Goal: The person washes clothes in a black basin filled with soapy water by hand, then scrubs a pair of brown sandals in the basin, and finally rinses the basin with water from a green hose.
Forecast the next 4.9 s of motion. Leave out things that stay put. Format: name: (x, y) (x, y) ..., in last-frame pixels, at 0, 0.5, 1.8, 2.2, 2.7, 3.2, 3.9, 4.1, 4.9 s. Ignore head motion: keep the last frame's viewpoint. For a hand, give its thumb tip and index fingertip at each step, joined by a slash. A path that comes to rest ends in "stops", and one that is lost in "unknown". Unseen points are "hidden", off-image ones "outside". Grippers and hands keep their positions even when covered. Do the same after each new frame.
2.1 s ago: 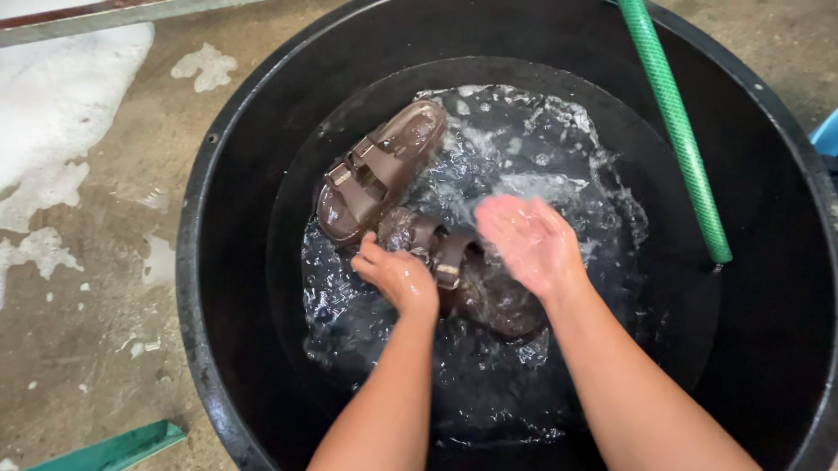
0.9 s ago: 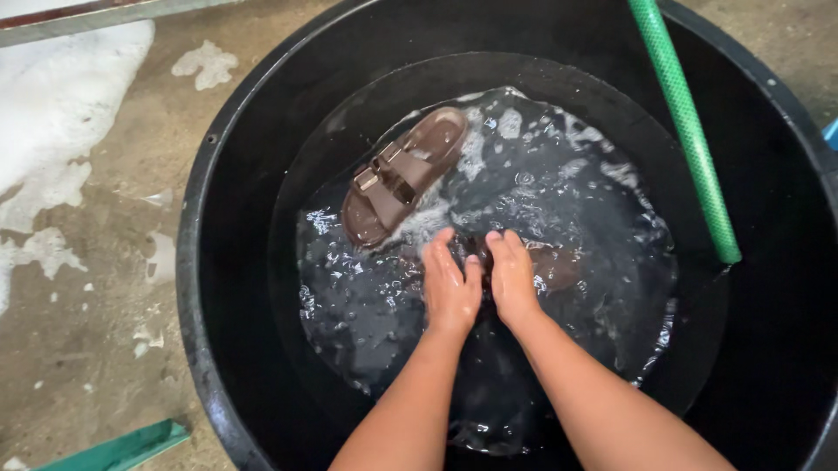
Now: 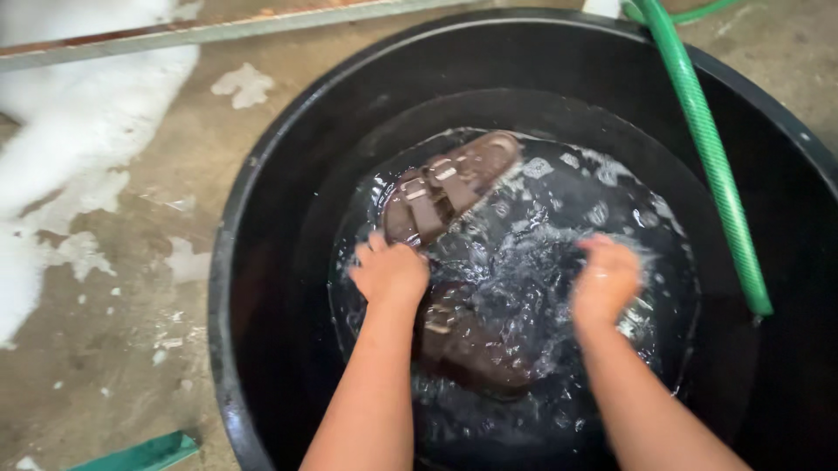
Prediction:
brown buckled sandal: (449, 187) (492, 169) (571, 254) (565, 262) (542, 286) (530, 316) (545, 298) (546, 292) (564, 319)
left hand: (421, 252)/(404, 257) (472, 213)/(434, 212) (516, 290)/(482, 253) (498, 277)/(477, 239) (513, 263)/(458, 233) (483, 276)/(466, 269) (485, 284)/(469, 268) (488, 285)/(468, 267) (512, 248)/(502, 237)
right hand: (591, 247)/(576, 250) (499, 198)/(513, 183) (532, 269)/(556, 254) (527, 276)/(540, 268) (543, 267)/(532, 278) (532, 267)/(546, 281) (526, 267)/(527, 252) (521, 261)/(547, 237) (542, 241)/(535, 253)

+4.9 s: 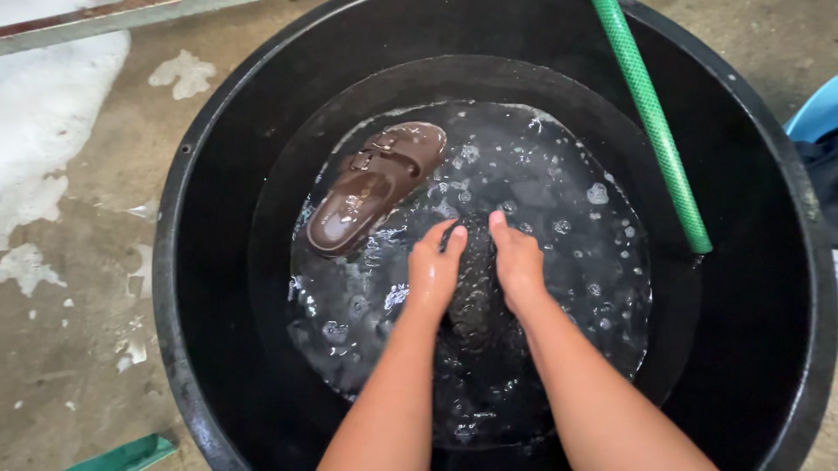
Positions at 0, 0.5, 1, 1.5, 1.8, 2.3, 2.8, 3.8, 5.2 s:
brown buckled sandal: (376, 186) (376, 186) (376, 186) (376, 186) (376, 186) (376, 186) (379, 115) (169, 53) hidden
brown buckled sandal: (474, 294) (461, 299) (449, 294) (468, 308) (465, 290) (448, 273) (450, 247) (463, 146) hidden
left hand: (461, 230)/(453, 219) (448, 232)/(445, 217) (381, 244)/(373, 238) (423, 255)/(414, 255) (386, 254)/(377, 248) (404, 232)/(336, 236) (388, 157)/(374, 139) (336, 189)/(291, 149) unknown
right hand: (492, 219)/(489, 232) (466, 233)/(477, 217) (555, 225)/(540, 229) (466, 248)/(465, 240) (461, 290)/(484, 245) (550, 224)/(540, 223) (452, 282)/(458, 203) (461, 128)/(441, 119) unknown

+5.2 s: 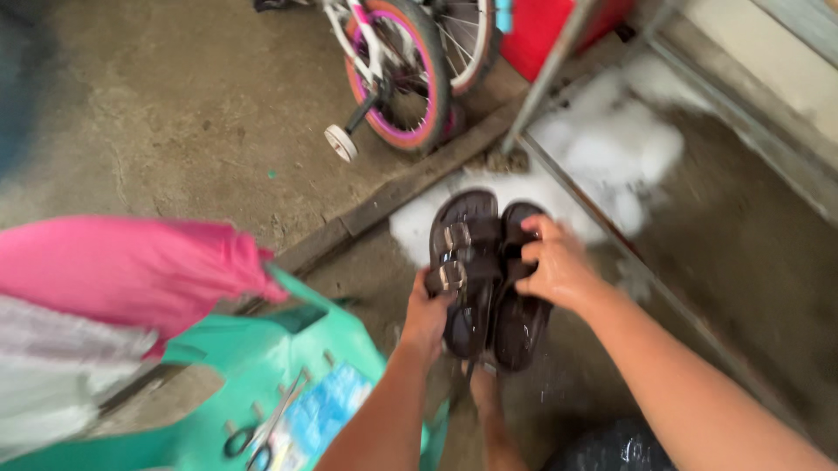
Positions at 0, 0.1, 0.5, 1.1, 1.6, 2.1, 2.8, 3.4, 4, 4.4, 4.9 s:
brown buckled sandal: (465, 268) (455, 243) (414, 185) (353, 165) (321, 153) (320, 165) (325, 208) (378, 218) stops
brown buckled sandal: (522, 285) (515, 267) (474, 210) (424, 194) (380, 183) (375, 201) (374, 214) (379, 204) stops
large black basin: (615, 447) (615, 447) (615, 447) (615, 447) (615, 447) (615, 447) (615, 447) (615, 447) (615, 447) (615, 447) (650, 469)
left hand: (454, 292)/(437, 262) (445, 272)/(427, 246) (409, 224)/(392, 206) (355, 204)/(336, 186) (345, 211)/(329, 207) (324, 182)/(312, 178) (321, 186)/(309, 182) (341, 175)/(331, 170) (451, 174)/(450, 169) (547, 290)/(547, 284) outside/(492, 459)
right hand: (519, 293)/(527, 271) (504, 266)/(516, 242) (445, 172)/(432, 153) (365, 135)/(369, 144) (336, 139)/(340, 146) (341, 152)/(342, 148) (325, 189)/(330, 188) (326, 147)/(324, 148) (495, 156)/(493, 170) (611, 373)/(628, 378) outside

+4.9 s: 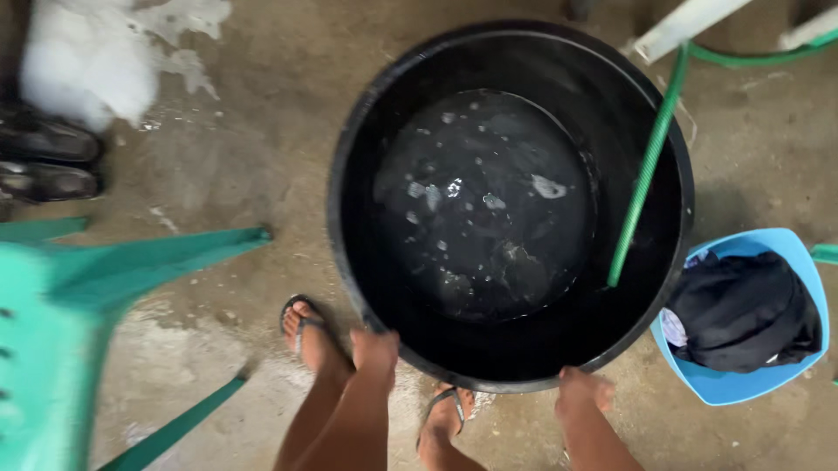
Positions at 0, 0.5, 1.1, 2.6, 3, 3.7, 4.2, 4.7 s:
large black basin: (509, 207) (524, 235) (545, 343) (628, 383) (606, 330) (592, 227) (560, 227) (513, 201)
left hand: (398, 329)/(369, 318) (406, 342)/(396, 329) (478, 375)/(444, 359) outside outside/(812, 306) (434, 286)/(417, 258) (605, 215)/(591, 196) (640, 191)/(636, 181)
right hand: (564, 368)/(575, 367) (548, 376)/(551, 375) (566, 439)/(554, 440) (649, 359)/(622, 369) (657, 348)/(623, 338) (682, 304)/(671, 294) (693, 232)/(690, 220) (664, 236)/(665, 245)

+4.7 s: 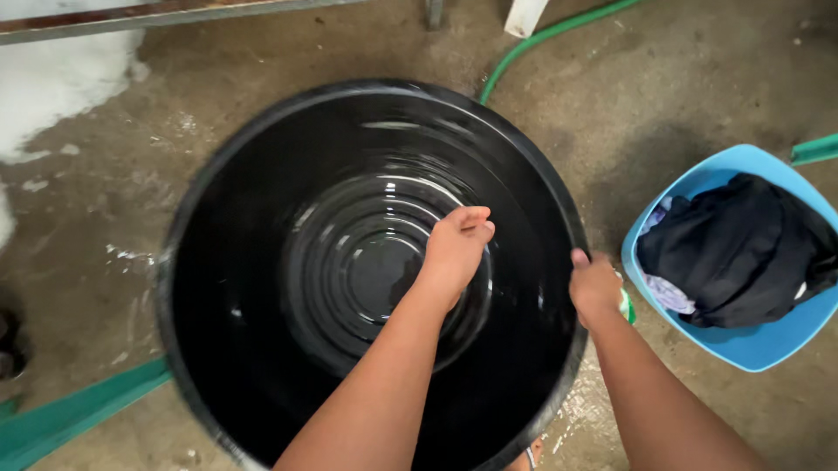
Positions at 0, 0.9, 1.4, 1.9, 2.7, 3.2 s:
large black basin: (373, 277) (391, 357) (388, 384) (388, 384) (388, 384) (357, 333)
green garden hose: (543, 35) (526, 159) (591, 110) (487, 144) (481, 139) (468, 133)
left hand: (490, 225)/(487, 211) (528, 266)/(516, 235) (481, 220)/(488, 228) (416, 245)/(419, 251) (422, 335)/(406, 317) (503, 369)/(503, 325)
right hand: (572, 248)/(582, 254) (548, 241)/(548, 242) (554, 150)/(556, 165) (420, 232)/(417, 244) (443, 228)/(439, 231) (415, 234)/(416, 220)

